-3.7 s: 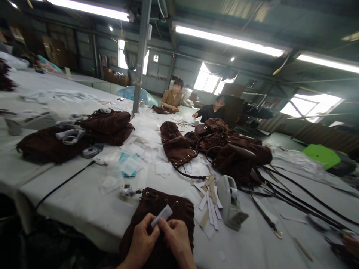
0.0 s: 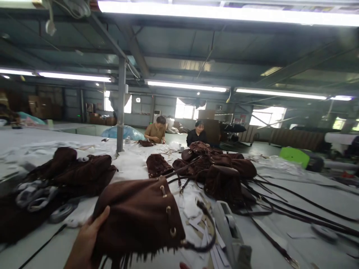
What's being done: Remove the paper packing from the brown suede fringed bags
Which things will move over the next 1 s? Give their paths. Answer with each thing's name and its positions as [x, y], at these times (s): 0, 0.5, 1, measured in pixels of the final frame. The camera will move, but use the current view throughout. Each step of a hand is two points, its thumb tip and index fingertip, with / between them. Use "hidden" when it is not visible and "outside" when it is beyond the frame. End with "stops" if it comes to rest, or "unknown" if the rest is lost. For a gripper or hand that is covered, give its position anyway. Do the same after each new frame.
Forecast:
brown suede fringed bag: [137, 217] [127, 247] outside

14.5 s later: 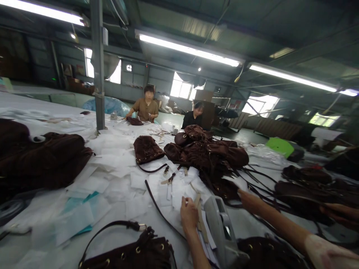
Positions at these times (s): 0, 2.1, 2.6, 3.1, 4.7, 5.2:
white paper sleeve: [181, 200] hidden hidden outside outside outside

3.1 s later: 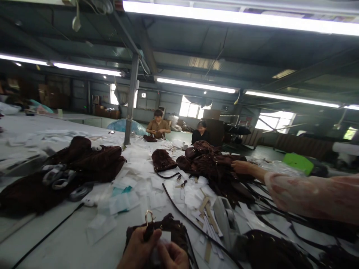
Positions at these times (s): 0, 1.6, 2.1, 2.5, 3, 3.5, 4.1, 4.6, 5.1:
brown suede fringed bag: [159, 243] [159, 255] [159, 241] [158, 232] [158, 253] [154, 248] [157, 244] [163, 240] [158, 245]
white paper sleeve: [163, 243] [173, 226] [168, 223] [161, 230] [165, 229] [173, 224] [169, 225] [171, 216] [170, 214]
left hand: [161, 228]/[154, 240] [169, 240]/[165, 239] [163, 221]/[157, 232] [164, 231]/[157, 239] [159, 227]/[158, 232] [162, 222]/[160, 233] [165, 223]/[164, 228] [164, 226]/[169, 211] [162, 219]/[167, 206]
right hand: [161, 239]/[157, 248] [179, 221]/[173, 233] [177, 223]/[177, 224] unknown

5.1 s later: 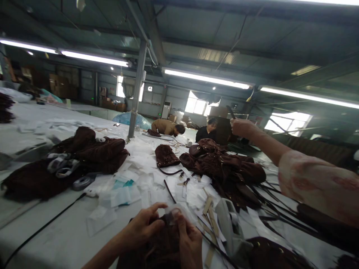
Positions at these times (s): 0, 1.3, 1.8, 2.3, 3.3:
brown suede fringed bag: [157, 250] [159, 237] [155, 233] [153, 230] [147, 235]
white paper sleeve: [172, 217] [175, 201] [162, 202] [156, 197] [141, 207]
left hand: [163, 222]/[168, 208] [161, 212]/[159, 221] [157, 201]/[155, 206] [156, 195]/[153, 199] [135, 218]/[139, 219]
right hand: [178, 213]/[171, 215] [167, 206]/[164, 215] [162, 202]/[156, 214] [157, 201]/[158, 199] [148, 205]/[144, 210]

